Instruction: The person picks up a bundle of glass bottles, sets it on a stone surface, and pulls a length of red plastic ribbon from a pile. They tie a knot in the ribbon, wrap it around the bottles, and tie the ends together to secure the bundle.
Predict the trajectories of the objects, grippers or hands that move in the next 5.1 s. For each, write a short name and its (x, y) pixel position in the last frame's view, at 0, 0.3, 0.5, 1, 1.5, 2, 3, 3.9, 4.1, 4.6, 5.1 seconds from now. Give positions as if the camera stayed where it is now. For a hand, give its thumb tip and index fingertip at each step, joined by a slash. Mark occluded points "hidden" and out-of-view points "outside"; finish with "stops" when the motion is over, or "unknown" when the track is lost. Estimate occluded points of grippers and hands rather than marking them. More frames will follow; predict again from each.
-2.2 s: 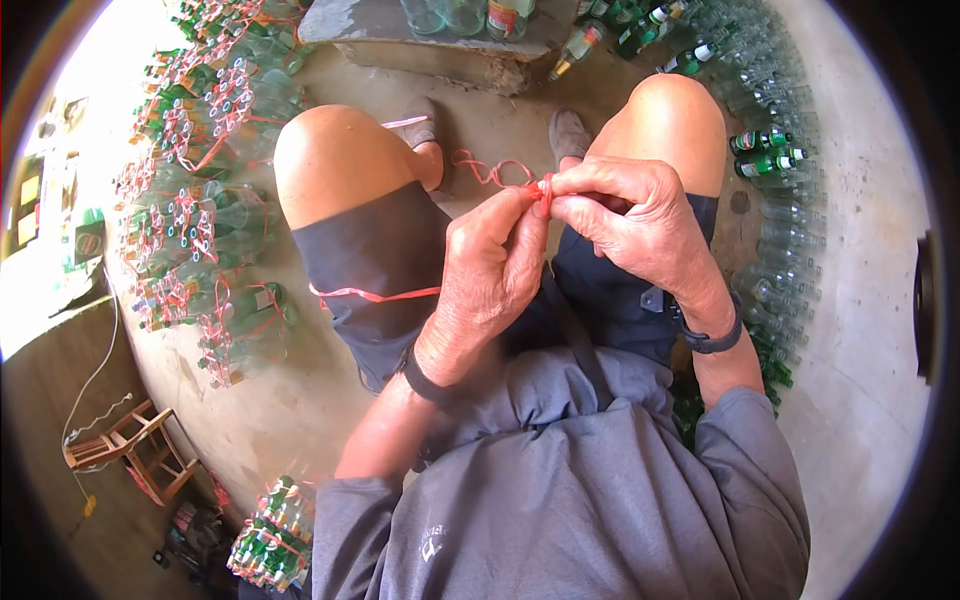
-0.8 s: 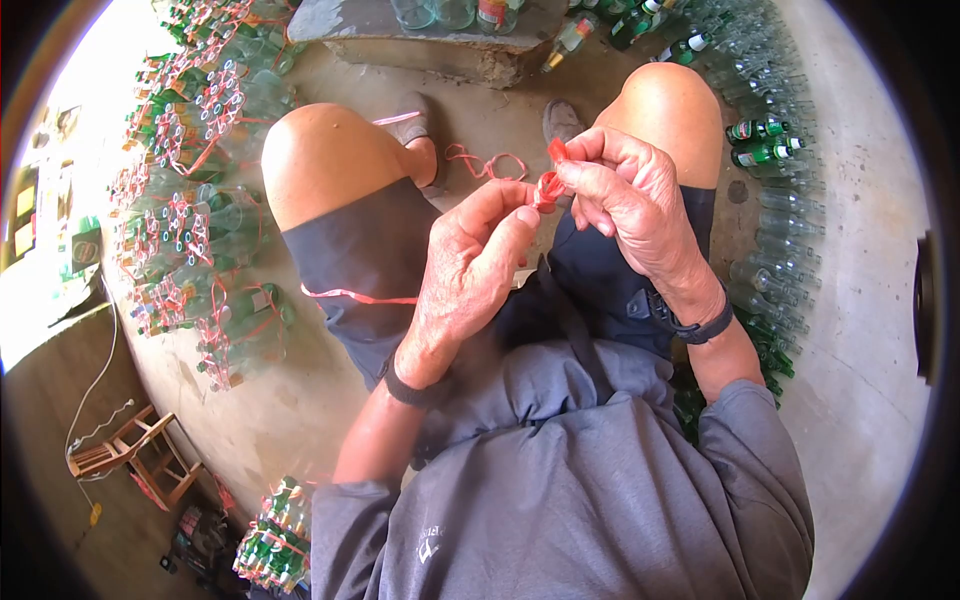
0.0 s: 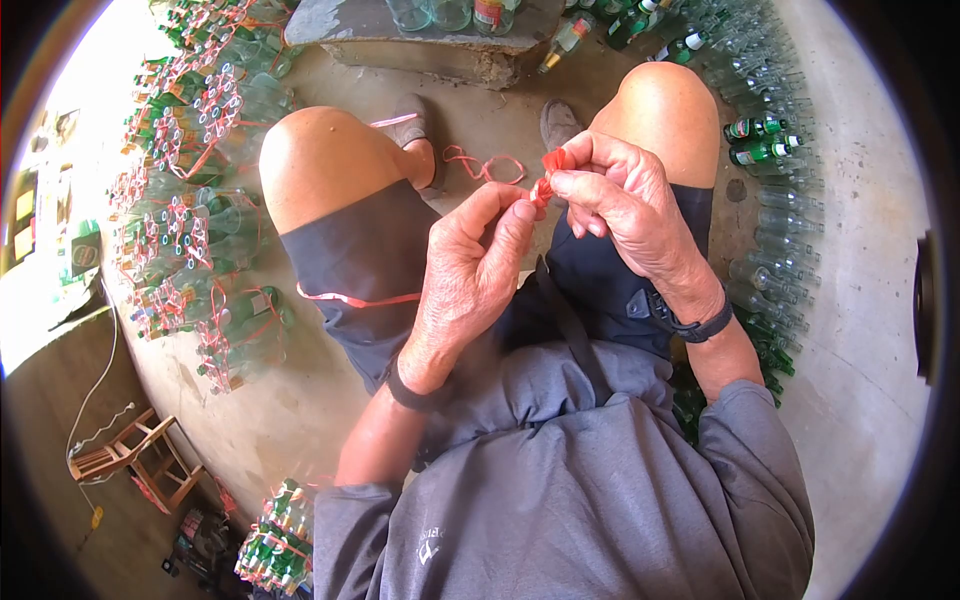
knotted red plastic ribbon with frayed end: (545, 186) (544, 186) (545, 186) (516, 189) (565, 252) (545, 233) (477, 155) (577, 195) (546, 253) (549, 266) (538, 32)
left hand: (536, 205)/(541, 213) (531, 206)/(540, 214) (536, 208)/(542, 208) (539, 214)/(545, 220) (540, 263)/(538, 268) (510, 250)/(511, 261) (474, 188)/(493, 184) (478, 242)/(478, 280) (480, 272)/(456, 315) (469, 298)/(450, 330) (360, 228)/(364, 246)
right hand: (564, 172)/(551, 174) (564, 175)/(548, 179) (564, 177)/(550, 180) (559, 229)/(543, 196) (609, 247)/(608, 232) (593, 228)/(600, 210) (517, 292)/(514, 255) (764, 92)/(737, 121) (759, 107)/(748, 152) (711, 113)/(706, 159) unknown

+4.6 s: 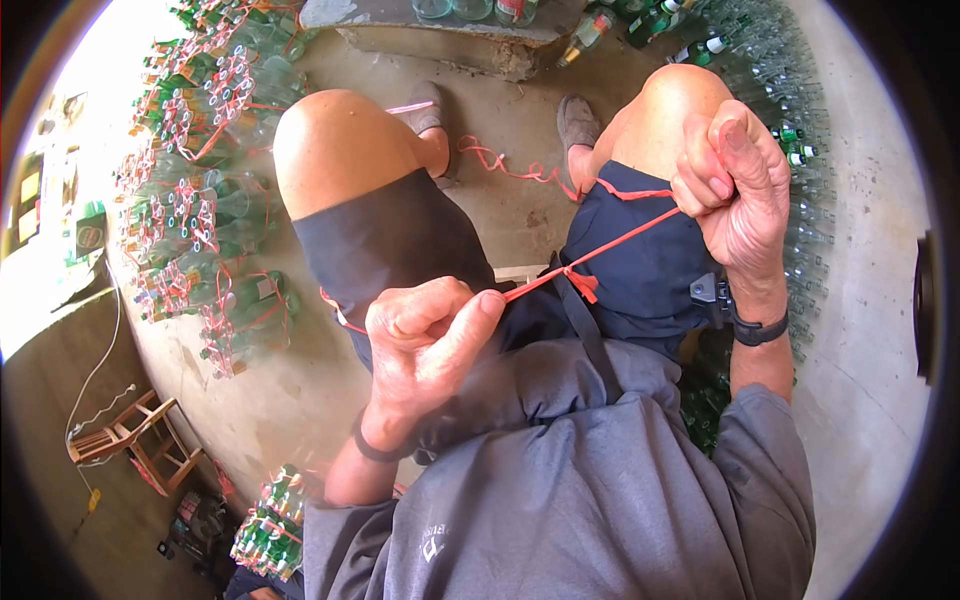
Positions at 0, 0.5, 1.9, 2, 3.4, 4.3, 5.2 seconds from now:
knotted red plastic ribbon with frayed end: (573, 267) (578, 27) (618, 196) (630, 241) (600, 198) (551, 235) (526, 206)
left hand: (488, 294)/(467, 327) (379, 219)/(382, 237) (538, 198)/(523, 170) (604, 234)/(585, 192) (394, 237)/(377, 248) (538, 246)/(518, 251) (388, 275)/(389, 274)

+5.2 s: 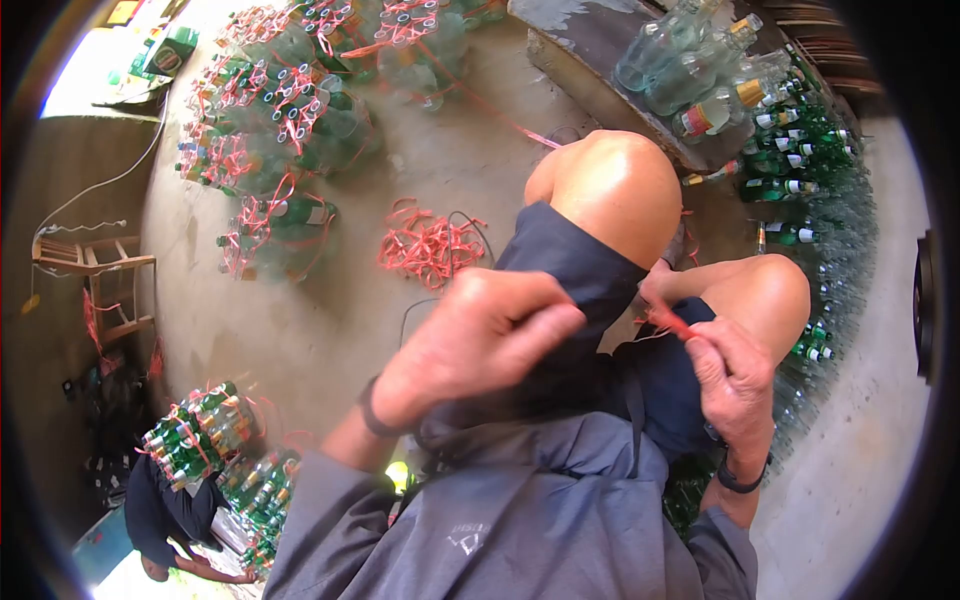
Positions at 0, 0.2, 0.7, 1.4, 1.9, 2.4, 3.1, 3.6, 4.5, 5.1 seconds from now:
knotted red plastic ribbon with frayed end: (675, 324) (711, 280) (701, 259) (706, 261) (700, 261) (699, 271) (692, 284) (688, 288) (663, 304) (542, 274)
red plastic ribbon strip: hidden hidden hidden hidden (400, 270) (372, 264) (363, 263) (357, 265) (358, 264) (513, 321)
left hand: (564, 319)/(556, 315) (450, 292)/(445, 291) (419, 361)/(419, 350) (404, 273)/(409, 266) (400, 278)/(401, 272) (361, 270)/(361, 265) (340, 277)/(339, 257) (354, 291)/(344, 255) (324, 273)/(325, 242) (485, 338)/(501, 279)
right hand: (693, 341)/(695, 335) (726, 306)/(722, 304) (716, 279)/(714, 272) (720, 280)/(718, 279) (714, 286)/(713, 284) (712, 294)/(710, 291) (706, 305)/(705, 303) (701, 309)/(701, 306) (673, 325)/(658, 343) (571, 306)/(529, 284)

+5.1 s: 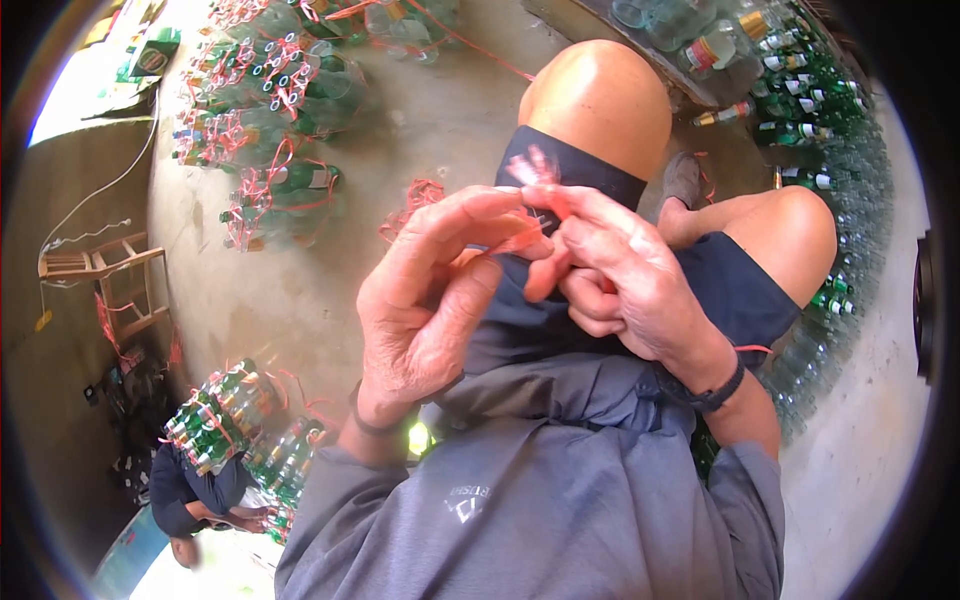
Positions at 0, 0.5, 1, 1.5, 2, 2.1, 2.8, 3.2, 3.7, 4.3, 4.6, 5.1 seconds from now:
knotted red plastic ribbon with frayed end: (546, 189) (544, 207) (571, 228) (584, 235) (630, 225) (642, 221) (766, 321) (802, 321) (804, 318) (802, 318) (820, 310) (809, 316)
red plastic ribbon strip: (518, 240) (514, 242) (507, 239) (520, 238) (535, 239) (543, 235) (606, 210) (611, 202) (597, 144) (521, 129) (496, 133) (404, 204)
left hand: (486, 260)/(497, 189) (479, 254)/(483, 191) (449, 228)/(453, 187) (454, 222)/(468, 204) (470, 235)/(469, 228) (472, 235)/(466, 229) (358, 202)/(362, 238) (343, 201)/(359, 213) (263, 208)/(267, 167) (199, 285)/(174, 171) (154, 243)/(155, 189) (52, 263)/(59, 230)
right hand: (581, 220)/(533, 203) (561, 232)/(523, 213) (556, 253)/(541, 268) (558, 264)/(551, 258) (602, 263)/(587, 254) (617, 244)/(599, 248) (871, 241)/(863, 249) (907, 270)/(899, 274) (884, 243)/(871, 235) (883, 237)/(869, 215) (896, 256)/(882, 227) (881, 241)/(862, 198)

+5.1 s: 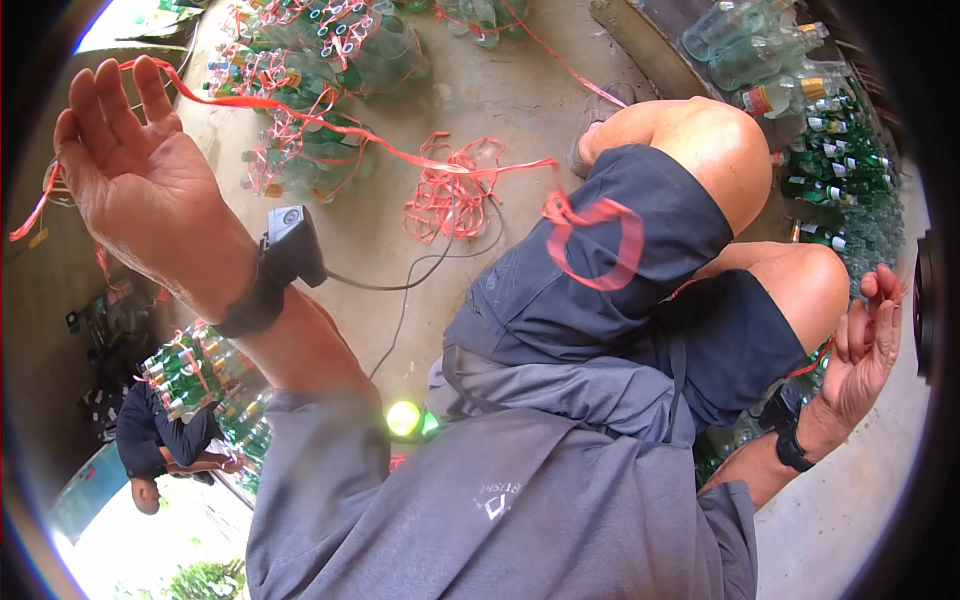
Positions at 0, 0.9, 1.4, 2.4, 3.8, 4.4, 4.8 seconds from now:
knotted red plastic ribbon with frayed end: (818, 360) (834, 250) (830, 260) (831, 298) (809, 260) (813, 259) (803, 257)
red plastic ribbon strip: (480, 169) (726, 89) (810, 209) (689, 251) (681, 264) (677, 263) (671, 263)
left hand: (63, 145)/(81, 109) (725, 105)/(732, 138) (803, 225)/(804, 234) (787, 250)/(794, 253) (793, 254)/(786, 275) (788, 275)/(780, 296) (785, 285)/(773, 303)
right hand: (891, 306)/(881, 266) (838, 277)/(803, 247) (826, 282)/(816, 236) (850, 283)/(832, 246) (802, 276)/(796, 255) (807, 276)/(800, 268) (802, 273)/(792, 268)

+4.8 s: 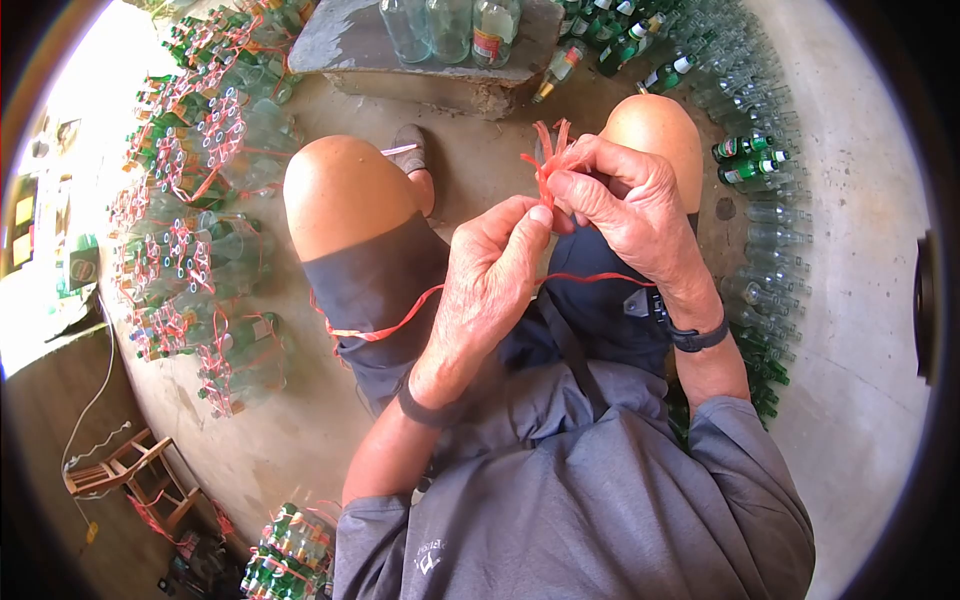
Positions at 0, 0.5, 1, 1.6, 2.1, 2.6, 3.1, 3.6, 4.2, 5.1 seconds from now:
knotted red plastic ribbon with frayed end: (552, 162) (541, 166) (555, 173) (560, 231) (560, 241) (536, 251) (533, 195) (540, 205) (553, 235) (550, 209)
red plastic ribbon strip: (411, 313) (407, 316) (405, 320) (395, 333) (392, 332) (385, 334) (387, 333) (388, 335) (388, 341) (389, 360)
left hand: (551, 209)/(567, 230) (525, 202)/(543, 228) (552, 218)/(558, 241) (531, 210)/(556, 209) (527, 209)/(553, 194) (520, 201)/(539, 198) (529, 210)/(545, 209) (540, 219)/(547, 215) (531, 218)/(541, 214) (538, 225)/(542, 219)
right hand: (561, 179)/(552, 183) (602, 186)/(592, 152) (572, 218)/(550, 192) (566, 224)/(557, 214) (562, 238)/(554, 232) (555, 244)/(541, 235) (548, 263)/(562, 257) (554, 272)/(557, 266) (582, 234)/(565, 260) (569, 222)/(555, 211)

